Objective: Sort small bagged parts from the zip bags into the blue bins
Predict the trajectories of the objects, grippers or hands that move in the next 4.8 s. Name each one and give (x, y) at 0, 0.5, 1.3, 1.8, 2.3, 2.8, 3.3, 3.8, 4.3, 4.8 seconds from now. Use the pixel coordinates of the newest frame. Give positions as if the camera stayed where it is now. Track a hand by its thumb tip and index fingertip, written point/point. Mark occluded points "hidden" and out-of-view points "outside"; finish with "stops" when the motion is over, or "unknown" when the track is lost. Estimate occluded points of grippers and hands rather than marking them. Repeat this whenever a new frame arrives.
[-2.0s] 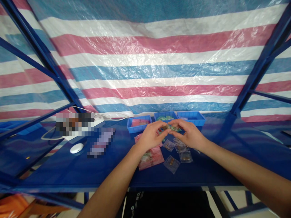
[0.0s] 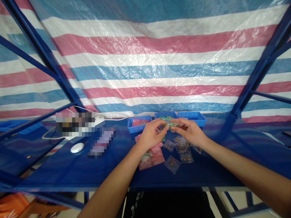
left hand: (169, 128)/(168, 129) (170, 130)/(170, 127) (169, 129)/(170, 127) (169, 129)/(170, 128) (170, 130)/(171, 126) (170, 128)/(168, 124) (172, 129)/(171, 123) (170, 128)/(169, 123) stops

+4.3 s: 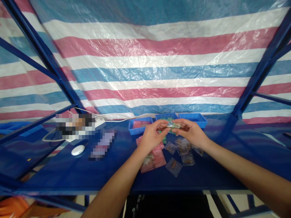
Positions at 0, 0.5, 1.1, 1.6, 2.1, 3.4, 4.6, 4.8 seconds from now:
left hand: (170, 130)/(169, 124) (171, 130)/(170, 123) (172, 131)/(171, 124) (171, 130)/(170, 122) (172, 131)/(171, 121) (172, 131)/(171, 126) (170, 127)/(166, 122) (168, 125)/(162, 121)
right hand: (174, 132)/(172, 124) (174, 133)/(173, 125) (175, 133)/(174, 126) (175, 131)/(175, 126) (175, 131)/(175, 126) (175, 132)/(173, 125) (176, 128)/(176, 124) (178, 125)/(177, 123)

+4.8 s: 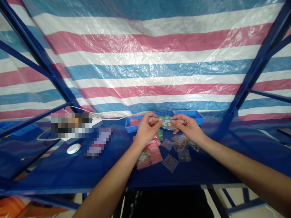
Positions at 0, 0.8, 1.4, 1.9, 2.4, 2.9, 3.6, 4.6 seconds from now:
green zip bag of small parts: (166, 123) (164, 117) hidden hidden hidden hidden hidden hidden
clear zip bag of brass parts: (170, 163) (170, 163) (170, 163) (170, 163) (167, 156) (165, 152) (167, 126) (171, 130)
left hand: (164, 122)/(158, 118) (163, 129)/(163, 121) (164, 128)/(164, 124) (164, 129)/(165, 127) (164, 128)/(165, 127) (165, 128)/(166, 127) (167, 127)/(167, 122) (167, 136)/(173, 125)
right hand: (173, 122)/(172, 120) (169, 129)/(167, 125) (167, 137)/(167, 135) (177, 170)/(170, 151) (168, 160)/(168, 150) (168, 150)/(170, 149) (171, 126)/(171, 124) (171, 135)/(174, 133)

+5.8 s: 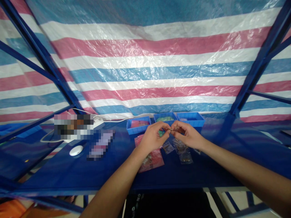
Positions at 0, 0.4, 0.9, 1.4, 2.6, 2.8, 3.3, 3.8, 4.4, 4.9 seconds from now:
clear zip bag of brass parts: (171, 130) (172, 130) (171, 132) (172, 134) (172, 133) (170, 130) (169, 129) (167, 127) (185, 118) hidden
left hand: (170, 132)/(171, 130) (171, 131)/(173, 129) (170, 133)/(173, 132) (169, 135)/(172, 134) (170, 134)/(172, 133) (168, 130)/(169, 126) (169, 128)/(168, 122) (169, 128)/(167, 123) (166, 126)/(165, 121) (163, 127)/(167, 122)
right hand: (171, 132)/(173, 133) (172, 131)/(174, 131) (173, 134)/(174, 133) (174, 134)/(174, 135) (174, 132)/(175, 134) (173, 130)/(173, 131) (172, 129)/(172, 127) (171, 130)/(171, 125) (185, 117)/(185, 117) (177, 129)/(174, 126)

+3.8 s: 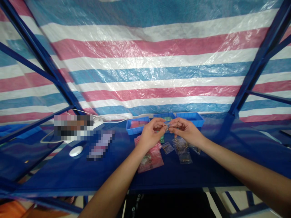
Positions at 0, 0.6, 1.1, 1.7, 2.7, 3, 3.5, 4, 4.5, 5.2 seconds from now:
clear zip bag of brass parts: (167, 127) (184, 118) hidden hidden hidden hidden hidden hidden hidden hidden
green zip bag of small parts: (162, 139) (162, 139) (162, 139) (163, 136) (169, 127) (168, 127) (169, 126) (166, 126) (168, 126) (164, 125)
right hand: (171, 130)/(170, 125) (185, 117)/(185, 117) (176, 129)/(174, 126) (168, 137)/(164, 138) (172, 132)/(172, 127) (172, 131)/(173, 129) (172, 127)/(175, 126) (171, 130)/(171, 127) (170, 132)/(171, 128) (170, 135)/(167, 130)

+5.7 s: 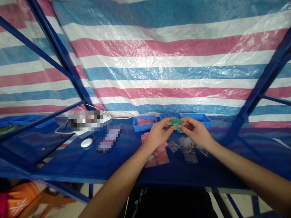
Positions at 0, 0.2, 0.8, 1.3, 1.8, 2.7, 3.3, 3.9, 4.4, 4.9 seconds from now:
green zip bag of small parts: (176, 124) (178, 122) (173, 122) (177, 123) (178, 123) (172, 122) (179, 117) (175, 118) hidden hidden
left hand: (176, 128)/(176, 121) (174, 126)/(173, 120) (175, 126)/(175, 124) (175, 127)/(173, 120) (170, 125)/(174, 125) (173, 126)/(172, 118) (169, 126)/(170, 118) (170, 127)/(171, 120) (170, 127)/(171, 124) (170, 126)/(170, 117)
right hand: (179, 127)/(179, 124) (182, 124)/(184, 123) (180, 127)/(179, 120) (180, 126)/(181, 123) (184, 124)/(181, 125) (180, 128)/(176, 125) (181, 124)/(179, 116) (180, 126)/(177, 117) (188, 128)/(187, 126) unknown

